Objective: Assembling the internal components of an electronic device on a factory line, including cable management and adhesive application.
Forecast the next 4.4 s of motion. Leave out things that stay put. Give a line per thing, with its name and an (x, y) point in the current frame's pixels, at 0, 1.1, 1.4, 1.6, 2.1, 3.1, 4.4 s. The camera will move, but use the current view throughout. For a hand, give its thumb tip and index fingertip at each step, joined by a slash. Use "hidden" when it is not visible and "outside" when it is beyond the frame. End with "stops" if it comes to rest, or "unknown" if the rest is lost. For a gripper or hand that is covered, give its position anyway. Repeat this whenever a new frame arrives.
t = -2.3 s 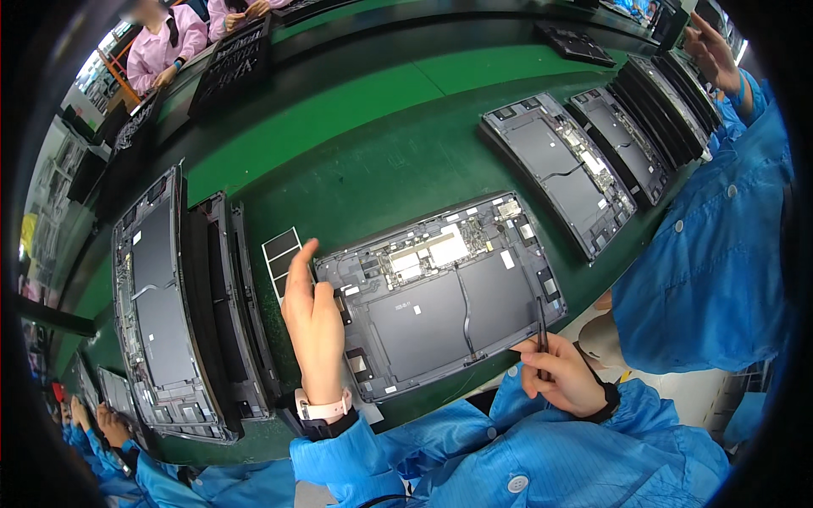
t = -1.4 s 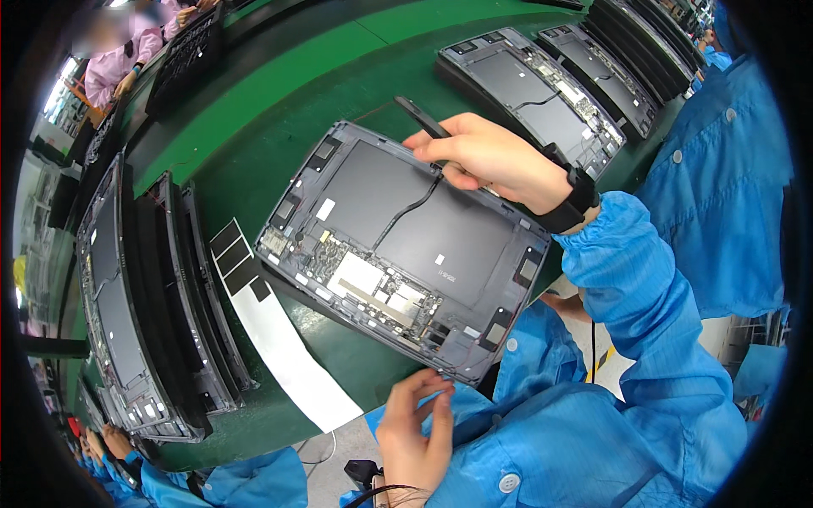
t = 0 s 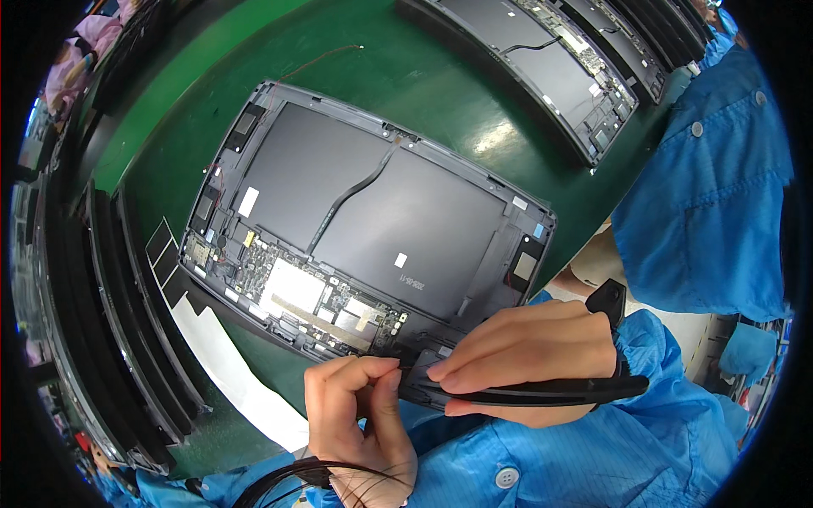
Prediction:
black tweezers: (546, 392) (530, 387) (532, 402) (515, 406) (517, 416) (524, 433) (509, 425)
left hand: (390, 371)/(385, 361) (405, 407)/(404, 395) (406, 402)/(401, 397) (400, 396)/(394, 390) (403, 407)/(389, 400) (414, 402)/(404, 394) (405, 396)/(398, 394)
right hand: (441, 407)/(448, 377) (455, 404)/(455, 377) (451, 419)/(446, 391) (444, 418)/(437, 388) (444, 425)/(437, 397) (466, 429)/(442, 401) (452, 427)/(436, 396)

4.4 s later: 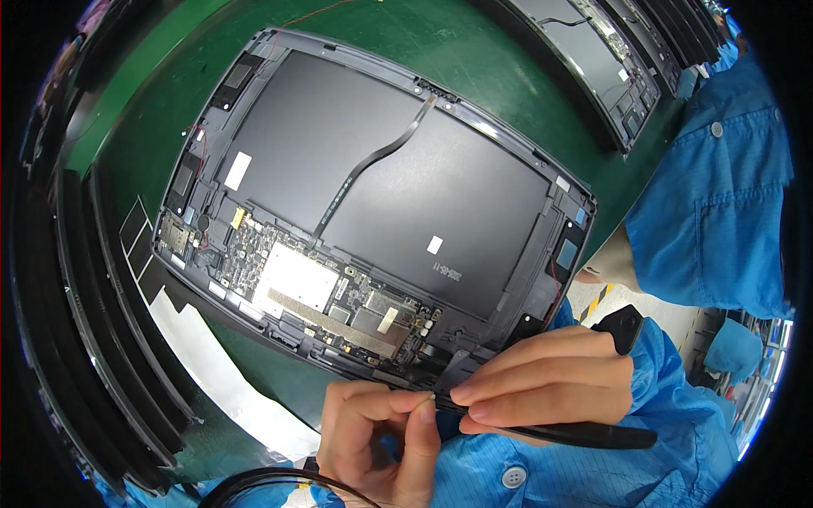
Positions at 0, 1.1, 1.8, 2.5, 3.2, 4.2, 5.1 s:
black tweezers: (553, 431) (558, 381) (553, 383) (537, 392) (533, 382) (604, 311) (611, 392)
left hand: (430, 401)/(421, 399) (405, 375)/(409, 355) (402, 372)/(413, 348) (418, 355)/(402, 346) (410, 358)/(402, 339) (418, 343)/(418, 334) (393, 374)/(404, 351)
right hand: (487, 434)/(474, 404) (451, 347)/(463, 330) (449, 352)/(461, 332) (441, 357)/(442, 331) (459, 365)/(448, 333) (509, 340)/(514, 304) (534, 389)/(536, 361)

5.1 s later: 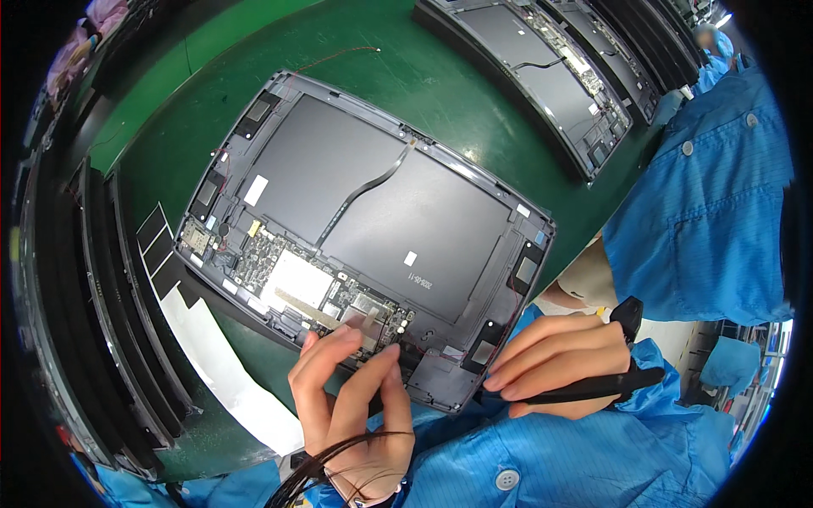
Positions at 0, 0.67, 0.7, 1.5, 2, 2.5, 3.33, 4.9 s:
black tweezers: (578, 390) (555, 381) (555, 381) (560, 413) (558, 370) (513, 292) (511, 296) (498, 292)
left hand: (379, 376)/(389, 354) (448, 409)/(454, 398) (447, 409)/(452, 398) (439, 409)/(440, 405) (421, 392)/(419, 375) (410, 372)/(400, 348) (418, 374)/(408, 350) (423, 378)/(416, 367)
right hand: (506, 389)/(505, 362) (479, 404)/(477, 379) (477, 404)/(475, 379) (463, 398)/(463, 373) (453, 383)/(454, 359) (421, 360)/(426, 336) (421, 349)/(428, 330) (453, 334)/(457, 318)

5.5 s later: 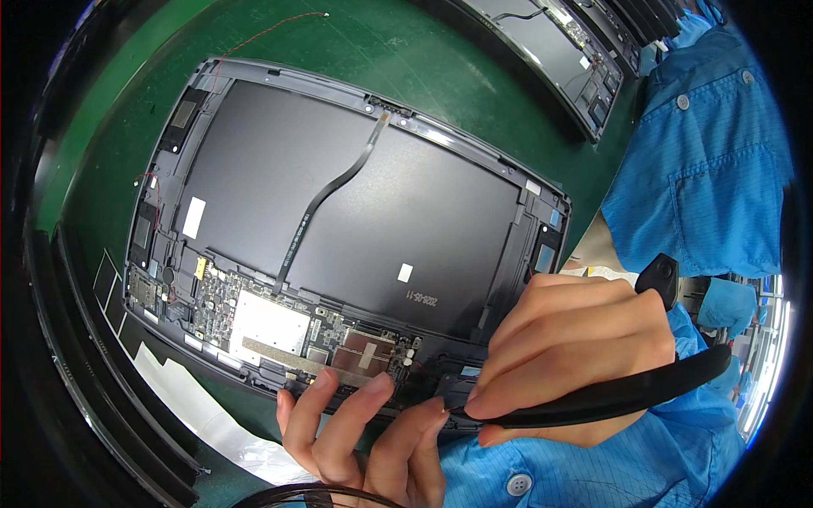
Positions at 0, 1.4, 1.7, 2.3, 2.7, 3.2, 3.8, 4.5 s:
black tweezers: (597, 400) (594, 414) (532, 444) (503, 458) (502, 458) (505, 460) (510, 454) (534, 429)
left hand: (442, 406)/(429, 399) (440, 406)/(427, 394) (420, 407)/(402, 394) (398, 419)/(404, 394) (405, 428)/(419, 391) (402, 423)/(416, 391) (409, 371)/(397, 363) (426, 365)/(412, 360)
right hand: (466, 363)/(467, 342) (477, 359)/(472, 342) (453, 375)/(449, 361) (434, 387)/(432, 374) (433, 381)/(431, 368) (437, 374)/(431, 362) (445, 369)/(437, 358) (456, 358)/(445, 349)

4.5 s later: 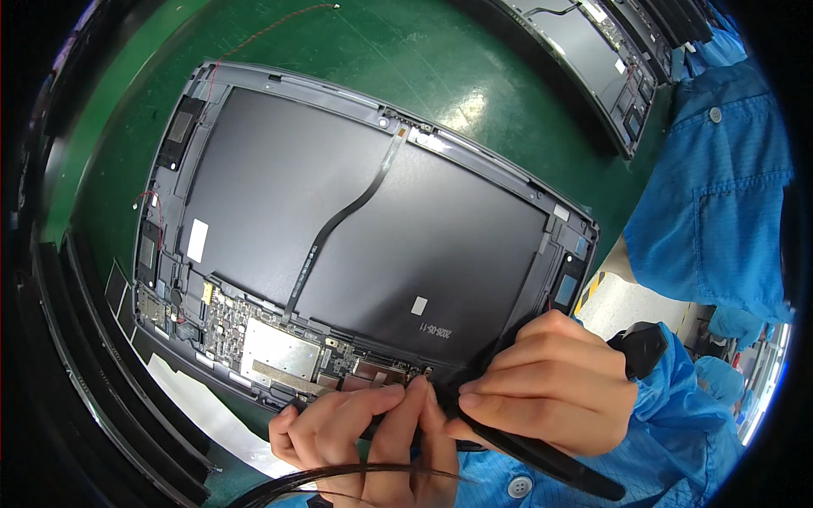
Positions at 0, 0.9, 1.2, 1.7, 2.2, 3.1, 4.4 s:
black tweezers: (533, 451) (524, 441) (530, 449) (535, 443) (527, 472) (511, 479) (527, 469)
left hand: (433, 387)/(420, 384) (401, 400)/(393, 393) (406, 405)/(394, 399) (410, 403)/(400, 397) (419, 406)/(414, 395) (403, 417)/(406, 406) (422, 409)/(428, 399)
right hand: (465, 375)/(454, 365) (454, 367)/(444, 358) (461, 365)/(448, 356) (470, 358)/(457, 349) (477, 363)/(463, 354) (476, 387)/(456, 376) (482, 369)/(462, 361)

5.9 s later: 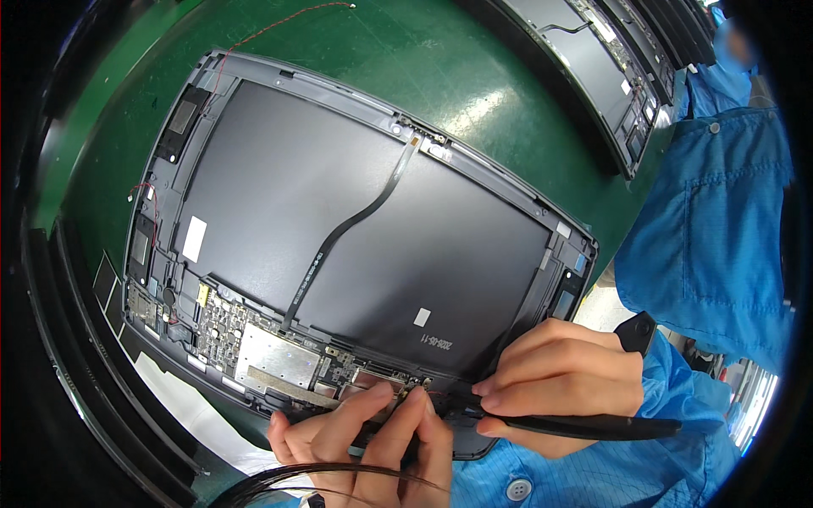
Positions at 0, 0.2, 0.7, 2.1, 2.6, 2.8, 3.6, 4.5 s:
black tweezers: (565, 425) (551, 455) (553, 448) (521, 474) (535, 477) (530, 470) (542, 449) (625, 179)
left hand: (426, 398)/(420, 390) (417, 401)/(410, 395) (423, 398)/(411, 384) (416, 419)/(411, 403) (405, 415)/(407, 404) (407, 403)/(405, 393) (428, 398)/(415, 386) (441, 400)/(366, 392)
right hand: (514, 326)/(490, 319) (515, 332)/(490, 325) (520, 322)/(492, 315) (520, 336)/(491, 326) (527, 334)/(499, 324) (521, 328)/(493, 319) (531, 320)/(499, 310) (598, 204)/(569, 190)

